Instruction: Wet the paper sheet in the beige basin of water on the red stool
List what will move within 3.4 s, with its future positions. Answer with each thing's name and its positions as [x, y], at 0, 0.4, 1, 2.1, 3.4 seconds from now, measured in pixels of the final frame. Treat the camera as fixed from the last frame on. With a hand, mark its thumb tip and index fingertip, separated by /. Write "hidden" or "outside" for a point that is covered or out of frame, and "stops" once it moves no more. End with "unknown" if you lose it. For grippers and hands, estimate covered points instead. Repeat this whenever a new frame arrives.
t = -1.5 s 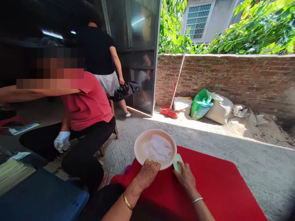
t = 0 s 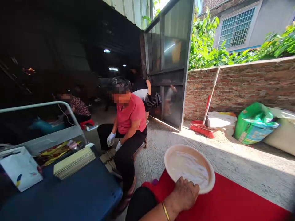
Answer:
left hand: [200, 196]/[198, 193] [202, 205]/[201, 197] [198, 196]/[199, 193] [190, 196]/[190, 191] [198, 199]/[194, 195]

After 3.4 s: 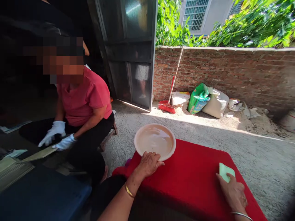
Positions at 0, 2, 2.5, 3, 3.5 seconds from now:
light green scrub brush: hidden [203, 173] [188, 176] [208, 175] [173, 165]

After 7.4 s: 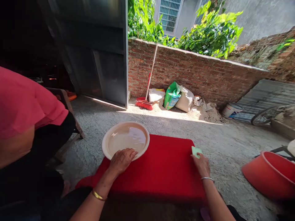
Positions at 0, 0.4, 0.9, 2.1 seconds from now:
light green scrub brush: [197, 153] [166, 150] [158, 141] [181, 159]
right hand: [192, 154]/[195, 152] [165, 157]/[165, 151] [154, 144]/[157, 140] [177, 165]/[179, 162]

